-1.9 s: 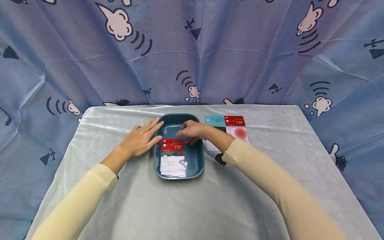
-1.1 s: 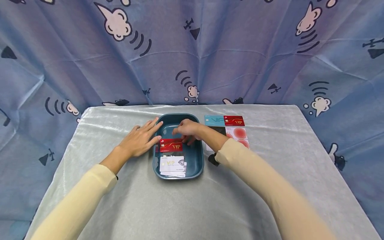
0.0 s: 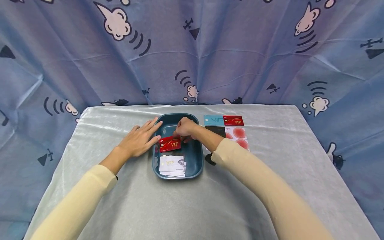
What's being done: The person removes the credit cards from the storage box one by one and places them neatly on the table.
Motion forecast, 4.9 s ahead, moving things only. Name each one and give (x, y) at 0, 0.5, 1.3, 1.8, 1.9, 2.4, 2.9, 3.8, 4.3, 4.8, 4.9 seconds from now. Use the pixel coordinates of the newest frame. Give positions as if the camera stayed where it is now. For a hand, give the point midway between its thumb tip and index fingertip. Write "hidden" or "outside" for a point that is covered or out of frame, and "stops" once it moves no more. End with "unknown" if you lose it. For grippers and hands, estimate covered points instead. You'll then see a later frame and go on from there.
red VIP card: (170, 144) (169, 145) (177, 146) (189, 142) (193, 142) (210, 141) (221, 145) (222, 156) (221, 158) (221, 157) (217, 159)
right hand: (182, 135) (181, 136) (187, 137) (199, 132) (203, 132) (220, 131) (232, 137) (232, 150) (231, 151) (231, 150) (231, 148)

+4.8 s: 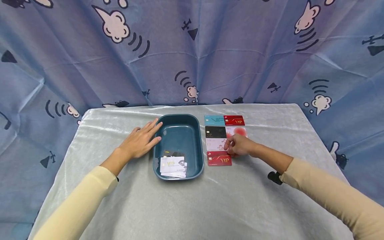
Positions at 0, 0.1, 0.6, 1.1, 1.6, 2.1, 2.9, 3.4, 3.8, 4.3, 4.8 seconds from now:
red VIP card: (219, 158) (210, 161) stops
right hand: (232, 150) (231, 148) (217, 132) (197, 140) (191, 143) (184, 151) (181, 154) (180, 153) (179, 151) (181, 149) (179, 147)

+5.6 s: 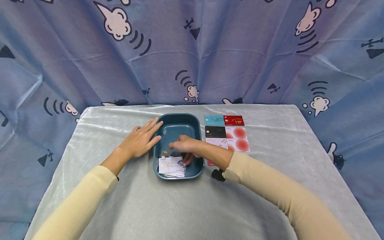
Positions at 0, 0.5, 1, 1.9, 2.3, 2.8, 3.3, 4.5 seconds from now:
white VIP card: (171, 165) (171, 165) (173, 168) (171, 171) (173, 174) (174, 174) (178, 174) (209, 151)
right hand: (180, 147) (180, 153) (181, 160) (177, 171) (177, 174) (181, 176) (185, 173) (215, 143)

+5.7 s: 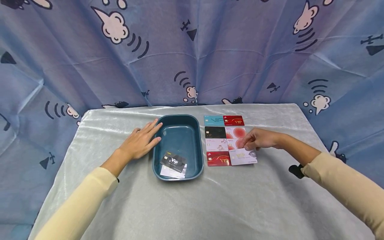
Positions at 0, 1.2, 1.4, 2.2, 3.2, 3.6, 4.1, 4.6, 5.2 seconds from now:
right hand: (248, 148) (249, 151) (248, 150) (209, 131) (185, 147) (182, 148) (179, 147) (177, 147) (173, 148)

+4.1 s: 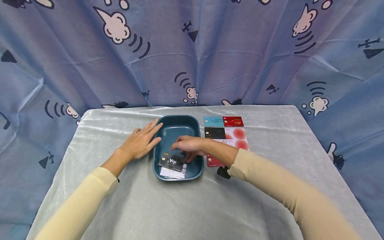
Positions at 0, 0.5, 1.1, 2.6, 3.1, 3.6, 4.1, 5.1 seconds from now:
black VIP card: (172, 161) (171, 160) (170, 160) (173, 169) (174, 166) (179, 159) (197, 156) (225, 171)
right hand: (179, 147) (177, 147) (173, 148) (175, 163) (177, 158) (182, 152) (200, 149) (228, 163)

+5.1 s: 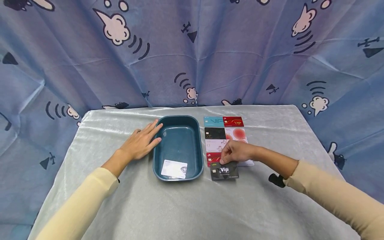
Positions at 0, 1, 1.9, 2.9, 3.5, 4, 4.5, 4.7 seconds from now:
right hand: (228, 163) (227, 166) (227, 160) (190, 149) (182, 154) (180, 154) (177, 156) (176, 157)

